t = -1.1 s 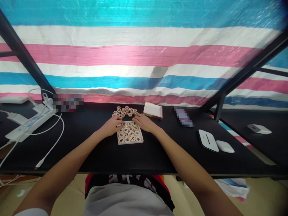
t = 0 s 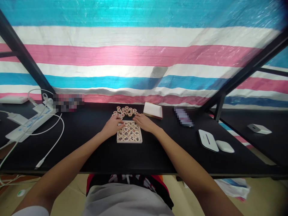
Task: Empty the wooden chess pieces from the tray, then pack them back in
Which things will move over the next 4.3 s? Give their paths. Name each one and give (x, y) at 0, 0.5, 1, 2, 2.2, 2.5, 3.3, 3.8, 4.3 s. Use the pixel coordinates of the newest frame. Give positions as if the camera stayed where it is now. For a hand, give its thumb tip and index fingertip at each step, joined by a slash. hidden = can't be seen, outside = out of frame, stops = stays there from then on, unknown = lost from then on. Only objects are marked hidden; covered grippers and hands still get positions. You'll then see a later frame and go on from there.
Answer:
round wooden chess piece: (125, 124) (125, 124) (124, 125) (118, 120) (120, 119) (120, 120) (118, 118) (118, 118) hidden
left hand: (125, 125)/(124, 125) (126, 126)/(126, 124) (126, 126)/(127, 126) (120, 122)/(121, 120) (119, 122)/(121, 116) (120, 122)/(123, 117) (116, 122)/(118, 119) (130, 133)/(133, 127) (127, 130)/(129, 127)

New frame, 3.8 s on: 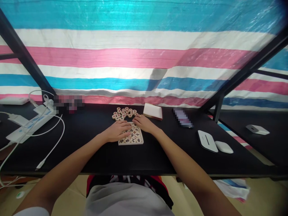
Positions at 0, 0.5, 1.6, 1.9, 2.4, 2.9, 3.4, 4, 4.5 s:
round wooden chess piece: (130, 125) (127, 126) (124, 126) (122, 127) hidden hidden hidden hidden hidden
left hand: (130, 134)/(133, 128) (128, 131)/(129, 128) (124, 129)/(126, 128) (121, 126)/(126, 128) (128, 131)/(128, 126) (127, 130)/(127, 126) (121, 124)/(123, 123) (121, 124)/(122, 124) (120, 124)/(119, 125)

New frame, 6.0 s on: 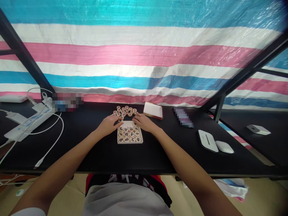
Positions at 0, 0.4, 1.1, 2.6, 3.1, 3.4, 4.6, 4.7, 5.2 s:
round wooden chess piece: hidden hidden (135, 124) (128, 125) (126, 125) (126, 126) (123, 125) stops
left hand: (123, 123)/(122, 120) (123, 122)/(123, 120) (114, 123)/(115, 118) (123, 126)/(125, 127) (123, 126)/(123, 127) (123, 127)/(123, 127) (123, 127)/(122, 126) stops
right hand: (133, 120)/(132, 122) (133, 120)/(133, 122) (133, 119)/(132, 122) (132, 123)/(131, 121) (133, 124)/(130, 128) (132, 125)/(128, 127) (132, 126)/(125, 125) stops

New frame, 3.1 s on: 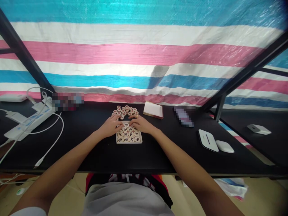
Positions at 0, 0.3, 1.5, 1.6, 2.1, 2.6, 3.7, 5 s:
round wooden chess piece: (126, 125) (126, 125) (123, 125) (123, 124) (124, 123) (116, 118) (116, 122) (115, 118)
left hand: (123, 126)/(123, 127) (124, 126)/(123, 127) (123, 127)/(122, 126) (124, 127)/(122, 125) (124, 126)/(122, 125) (118, 118)/(119, 118) (121, 124)/(121, 120) (118, 120)/(117, 116)

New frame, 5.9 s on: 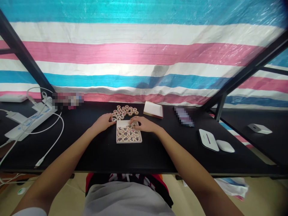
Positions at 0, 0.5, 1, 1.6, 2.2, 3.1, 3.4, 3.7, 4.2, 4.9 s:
round wooden chess piece: (135, 125) (136, 125) (136, 114) (136, 117) hidden hidden hidden hidden hidden hidden
round wooden chess piece: (129, 127) (129, 127) (129, 127) (129, 127) (129, 127) (134, 118) stops
left hand: (115, 122)/(111, 121) (119, 122)/(114, 126) stops
right hand: (134, 127)/(130, 124) (135, 129)/(131, 125) (136, 116)/(135, 114) (136, 119)/(134, 115) (132, 123)/(131, 120) (135, 121)/(134, 118) (139, 120)/(139, 119) (136, 119)/(135, 117) (130, 128)/(127, 127) (127, 131)/(125, 129)

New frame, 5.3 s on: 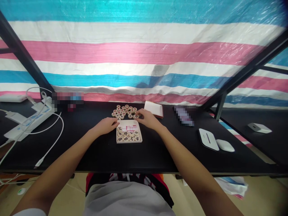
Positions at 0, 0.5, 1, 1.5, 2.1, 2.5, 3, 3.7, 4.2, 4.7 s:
round wooden chess piece: (131, 134) (131, 134) (131, 134) (129, 134) (130, 127) (143, 115) (140, 115) (138, 116) stops
right hand: (135, 119)/(136, 117) (138, 120)/(140, 120) (138, 119)/(136, 119) (126, 136)/(124, 132) (130, 131)/(126, 127) (143, 117)/(139, 112) (140, 117)/(139, 115) (136, 118)/(136, 116) (131, 124)/(129, 124) (125, 133)/(124, 131)

